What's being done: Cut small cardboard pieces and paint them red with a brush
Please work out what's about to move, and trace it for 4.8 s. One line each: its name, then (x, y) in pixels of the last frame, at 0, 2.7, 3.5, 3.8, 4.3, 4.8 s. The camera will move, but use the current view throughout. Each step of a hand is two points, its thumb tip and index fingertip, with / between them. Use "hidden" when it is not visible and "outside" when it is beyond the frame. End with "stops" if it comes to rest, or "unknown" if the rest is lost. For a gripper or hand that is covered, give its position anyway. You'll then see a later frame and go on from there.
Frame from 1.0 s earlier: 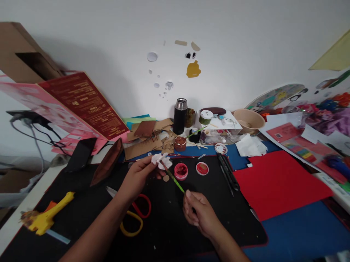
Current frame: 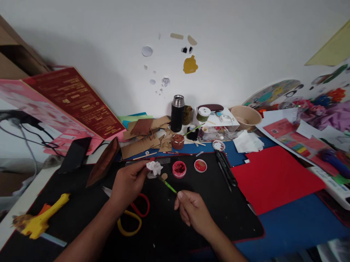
green-handled paintbrush: (173, 190) (189, 182) (167, 186) (169, 183) (181, 177) (205, 152)
left hand: (150, 166)/(155, 164) outside (180, 191)/(182, 190) (175, 182)/(176, 185) (179, 189)/(186, 188) (175, 178)/(170, 154)
right hand: (179, 190)/(176, 207) (201, 185)/(198, 208) (179, 193)/(180, 205) (183, 190)/(179, 190) (189, 173)/(181, 181) (225, 143)/(209, 154)

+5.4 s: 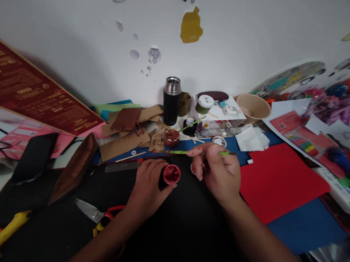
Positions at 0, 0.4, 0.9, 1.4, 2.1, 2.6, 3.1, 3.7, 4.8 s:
green-handled paintbrush: (197, 153) (205, 156) (190, 166) (189, 171) (185, 172) (184, 170) (186, 171) (186, 172) (190, 174)
small red paint jar: (171, 174) (159, 169) (159, 168) (160, 169) (161, 169) (161, 170) (162, 170) (161, 170) (156, 169)
left hand: (172, 181)/(169, 165) (159, 172)/(156, 158) (158, 172)/(157, 159) (160, 172)/(158, 160) (160, 172)/(159, 160) (161, 173)/(158, 161) (160, 172)/(160, 161) (160, 172)/(159, 161) (156, 171)/(152, 161)
right hand: (210, 145)/(190, 154) (224, 144)/(201, 159) (195, 159)/(182, 173) (177, 167)/(170, 176) (175, 168)/(172, 182) (175, 166)/(172, 179) (176, 166)/(174, 180) (176, 167)/(173, 181) (180, 170)/(177, 186)

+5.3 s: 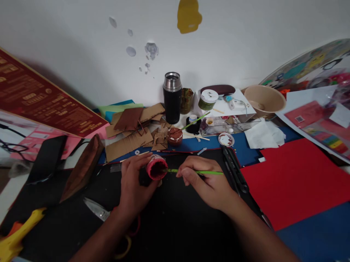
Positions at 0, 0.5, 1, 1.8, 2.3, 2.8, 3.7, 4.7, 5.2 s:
left hand: (158, 170)/(152, 160) (161, 173)/(157, 163) (163, 173)/(154, 159) (164, 174)/(158, 161) (163, 174)/(158, 162) (160, 170)/(154, 159) stops
right hand: (182, 168)/(178, 178) (176, 169)/(176, 186) (185, 163)/(181, 181) (182, 168)/(180, 187) (182, 165)/(183, 186) (180, 167)/(179, 185) (182, 165)/(180, 181) (182, 166)/(180, 184) (179, 163)/(178, 180)

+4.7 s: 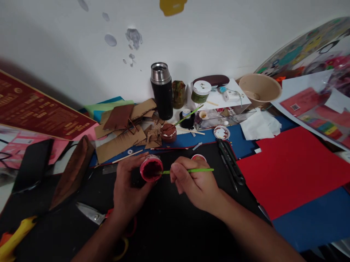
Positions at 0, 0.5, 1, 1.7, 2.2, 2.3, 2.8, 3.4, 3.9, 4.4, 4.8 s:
green-handled paintbrush: (184, 171) (183, 168) (185, 161) (180, 157) (184, 159) (182, 162) (182, 165) (186, 166) (181, 170) (180, 164) (180, 163)
small red paint jar: (151, 168) (152, 168) (143, 168) (137, 175) (142, 171) (145, 172) (150, 170) (147, 170) (150, 171) (147, 170) (144, 171)
right hand: (173, 164)/(172, 183) (171, 161)/(171, 179) (183, 148)/(180, 168) (185, 136)/(184, 152) (181, 145)/(180, 163) (177, 150)/(177, 167) (175, 153)/(175, 173) (179, 156)/(176, 175) (174, 158)/(174, 181) (179, 149)/(178, 169) (180, 148)/(180, 167)

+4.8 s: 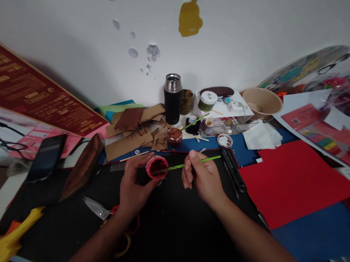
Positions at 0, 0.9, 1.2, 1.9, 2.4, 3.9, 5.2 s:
green-handled paintbrush: (187, 164) (189, 158) (187, 160) (192, 164) (191, 173) (205, 162) (190, 206)
small red paint jar: (157, 168) (157, 168) (157, 167) (159, 168) (164, 170) (184, 162) (184, 162)
left hand: (161, 172)/(152, 159) (161, 172)/(152, 158) (161, 172)/(152, 159) (159, 171)/(155, 159) (161, 173)/(160, 162) (157, 185)/(154, 173) (154, 185)/(156, 182)
right hand: (189, 150)/(186, 168) (197, 141)/(196, 157) (194, 143)/(192, 160) (191, 151)/(188, 170) (181, 160)/(183, 183) (214, 147)/(203, 160) (194, 194)/(184, 207)

